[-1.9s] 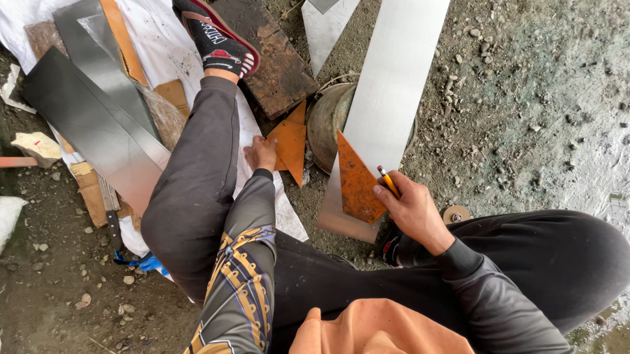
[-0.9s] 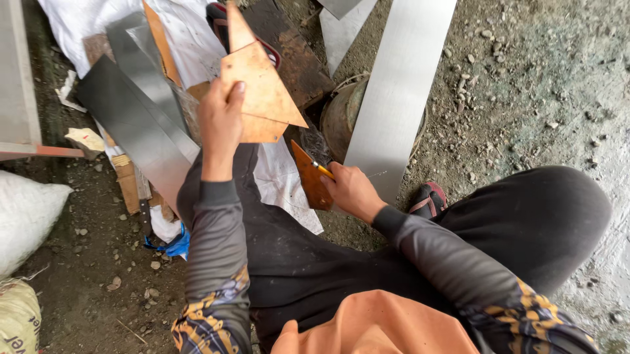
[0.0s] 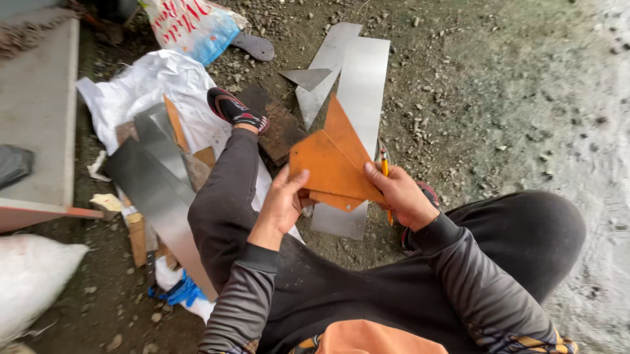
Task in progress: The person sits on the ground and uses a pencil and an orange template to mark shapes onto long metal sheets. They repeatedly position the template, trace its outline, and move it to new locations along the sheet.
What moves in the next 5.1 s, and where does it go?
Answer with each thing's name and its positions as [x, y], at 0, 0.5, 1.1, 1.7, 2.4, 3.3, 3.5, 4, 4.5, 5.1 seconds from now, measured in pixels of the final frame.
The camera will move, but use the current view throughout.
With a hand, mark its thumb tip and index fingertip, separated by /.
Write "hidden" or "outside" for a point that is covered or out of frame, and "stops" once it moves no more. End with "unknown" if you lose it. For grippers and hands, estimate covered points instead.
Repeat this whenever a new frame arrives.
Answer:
orange kite-shaped template: [345, 133] [340, 151] [272, 213] [266, 218] [266, 218] [266, 218] [266, 218] [266, 218] [268, 206] [278, 179]
wide orange template: [328, 169] [214, 127] [228, 150] [384, 125] [415, 112] [358, 193] [350, 197] [343, 201] [340, 190] [342, 190]
yellow pencil: [386, 179] [368, 156] [297, 203] [417, 133] [444, 129] [368, 175] [359, 178] [353, 182] [353, 170] [359, 172]
long silver metal sheet: [356, 118] [356, 118] [356, 118] [355, 128] [342, 124] [335, 127] [333, 127] [327, 123] stops
left hand: [302, 169]/[305, 155] [192, 140]/[195, 128] [198, 161]/[204, 153] [329, 184]/[321, 186] [322, 186]/[326, 195] [331, 190]/[330, 200] [326, 191]/[326, 199] [277, 204]/[279, 209] [282, 211]/[258, 209] [269, 170]/[269, 173]
right hand: [368, 166]/[358, 175] [353, 157]/[348, 165] [286, 204]/[296, 198] [397, 132]/[396, 133] [427, 120]/[425, 121] [362, 180]/[369, 177] [356, 184]/[363, 176] [347, 186]/[355, 182] [344, 175]/[349, 174] [349, 175]/[352, 177]

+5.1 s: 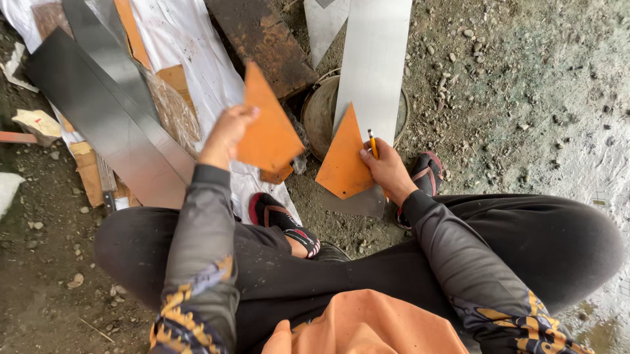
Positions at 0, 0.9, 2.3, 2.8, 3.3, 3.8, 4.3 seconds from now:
orange kite-shaped template: [266, 128] [350, 210] [356, 164] [359, 158] [359, 152] stops
wide orange template: [345, 160] [292, 141] [246, 179] stops
yellow pencil: [374, 147] [326, 127] [375, 156] [378, 148] stops
long silver metal sheet: [374, 84] [374, 84] [371, 107] [373, 110] [375, 113] [374, 115] [372, 118]
left hand: [255, 114]/[254, 117] [343, 184]/[334, 187] [339, 181]/[333, 159] [343, 178]/[334, 156] [344, 179]/[336, 154] stops
right hand: [362, 149]/[363, 150] [320, 129]/[328, 121] [368, 171]/[377, 148] [370, 162]/[384, 142] [369, 157]/[382, 141] [368, 157]/[378, 138] [368, 156]/[377, 136]

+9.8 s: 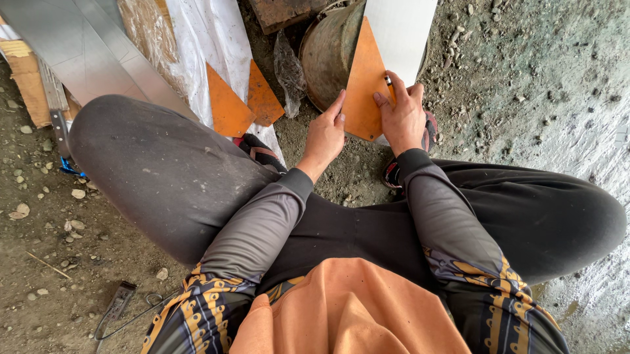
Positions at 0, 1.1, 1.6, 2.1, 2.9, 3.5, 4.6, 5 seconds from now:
orange kite-shaped template: [365, 84] [364, 84] [364, 83] [366, 79] [373, 96] [373, 100] [381, 95] [381, 95]
yellow pencil: [389, 84] [387, 82] [386, 82] [383, 82] [434, 50] [394, 33] [426, 149] [418, 144]
long silver metal sheet: [397, 41] [403, 45] [405, 44] [437, 10] stops
left hand: [345, 116]/[343, 90] [343, 116]/[340, 91] [344, 117]/[343, 92] [363, 113]/[363, 56] [356, 109]/[359, 59] [362, 90]/[357, 66] [364, 89]/[363, 62] [367, 90]/[364, 63]
right hand: [377, 96]/[393, 73] [377, 95]/[391, 70] [376, 95]/[391, 70] [374, 94]/[386, 69] [441, 26]/[419, 26] [391, 25]/[387, 29] [424, 142]/[428, 142] [413, 140]/[418, 138]

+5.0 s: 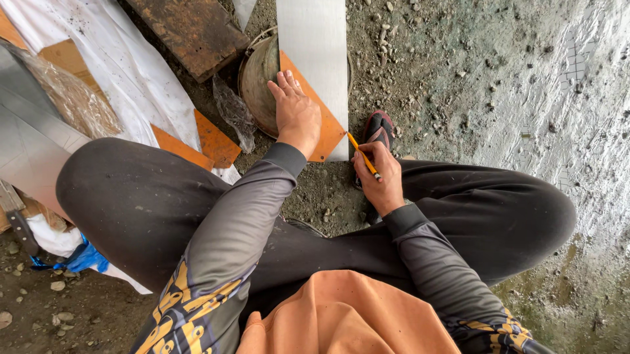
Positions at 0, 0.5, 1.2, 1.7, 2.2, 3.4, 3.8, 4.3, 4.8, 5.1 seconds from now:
orange kite-shaped template: [321, 114] [321, 113] [322, 111] [323, 113] [321, 123] [296, 144] [289, 92] [317, 101] [315, 98] [316, 94]
yellow pencil: [363, 155] [342, 186] [343, 187] [305, 201] [357, 155] [368, 131] [369, 156] [343, 141] [330, 137] [331, 138]
long silver metal sheet: [315, 57] [315, 57] [315, 57] [315, 57] [331, 38] [358, 34] [328, 73] [313, 55] [320, 45] [320, 45]
left hand: [305, 113]/[295, 89] [305, 110]/[296, 87] [309, 112]/[297, 88] [309, 112]/[298, 89] [313, 140]/[297, 79] [292, 136]/[261, 120] [271, 99]/[269, 93] [283, 125]/[263, 116] [289, 117]/[267, 98] [317, 160]/[303, 100]
right hand: [357, 153]/[362, 149] [337, 181]/[341, 178] [334, 184]/[338, 179] [295, 192]/[297, 180] [345, 152]/[343, 152] [358, 121]/[351, 119] [363, 119]/[340, 134] [331, 138]/[341, 144] [319, 135]/[331, 142] [321, 138]/[329, 147]

